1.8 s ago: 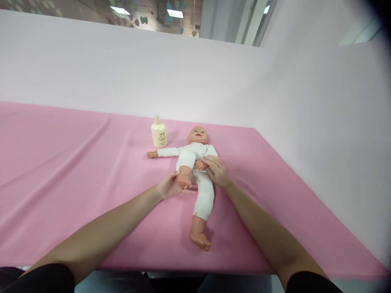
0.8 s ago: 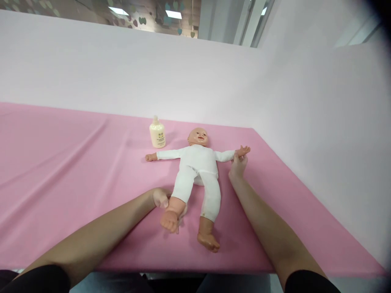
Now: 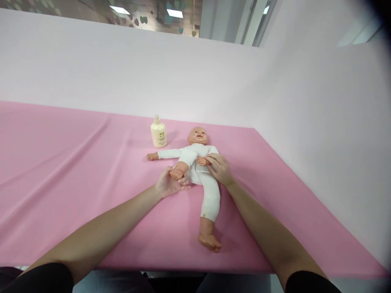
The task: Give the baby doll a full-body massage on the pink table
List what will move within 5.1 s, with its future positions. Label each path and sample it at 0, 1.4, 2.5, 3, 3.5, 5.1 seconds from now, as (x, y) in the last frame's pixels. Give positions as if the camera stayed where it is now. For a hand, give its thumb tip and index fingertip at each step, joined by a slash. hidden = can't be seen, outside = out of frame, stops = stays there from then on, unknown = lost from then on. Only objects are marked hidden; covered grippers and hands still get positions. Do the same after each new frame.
left hand: (175, 167)/(184, 175) (171, 182)/(179, 194) (176, 191)/(187, 202) (176, 214)/(186, 209) (173, 182)/(183, 194) (171, 225)/(188, 221)
right hand: (209, 165)/(204, 157) (235, 152)/(244, 145) (223, 154)/(231, 145) (236, 154)/(241, 150) (231, 153)/(240, 144) (237, 154)/(242, 150)

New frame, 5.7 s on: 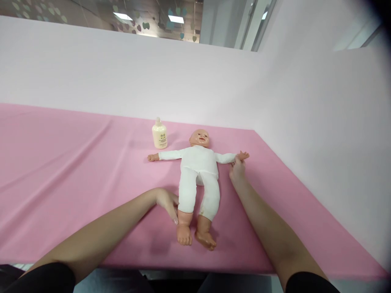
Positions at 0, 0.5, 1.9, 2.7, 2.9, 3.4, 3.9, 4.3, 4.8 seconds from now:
left hand: (170, 229)/(183, 228) (172, 179)/(179, 190) (172, 216)/(186, 213) (179, 170)/(188, 179) (180, 171)/(189, 181) (176, 204)/(186, 205) (181, 222)/(190, 223) (186, 188)/(194, 199) (192, 191)/(192, 186)
right hand: (236, 155)/(241, 151) (232, 153)/(241, 146) (238, 155)/(243, 151) (209, 164)/(206, 159) (209, 165)/(205, 160) (232, 153)/(239, 146) (238, 156)/(240, 153) (241, 155)/(241, 154) (247, 153)/(241, 150)

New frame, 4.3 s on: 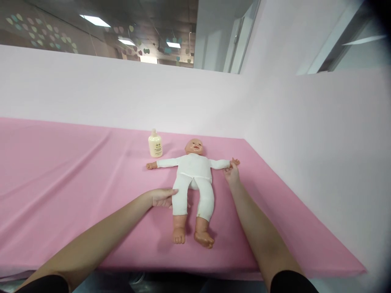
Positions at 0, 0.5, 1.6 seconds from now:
left hand: (177, 190)/(184, 202) (183, 193)/(184, 190) (229, 160)/(228, 164)

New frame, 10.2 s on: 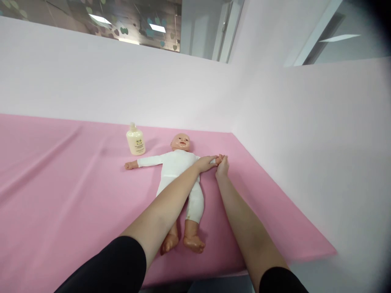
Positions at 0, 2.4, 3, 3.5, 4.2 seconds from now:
left hand: (217, 165)/(218, 157) (215, 164)/(213, 160) (215, 166)/(211, 161) (214, 165)/(212, 156) (210, 165)/(209, 157)

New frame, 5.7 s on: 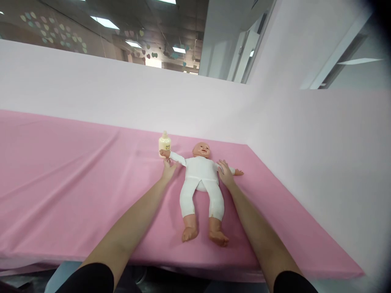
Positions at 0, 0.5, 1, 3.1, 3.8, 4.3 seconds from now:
right hand: (218, 167)/(216, 162) (178, 172)/(174, 159) (178, 169)/(175, 168) (179, 170)/(175, 169) (177, 168)/(178, 168) (177, 168)/(180, 169)

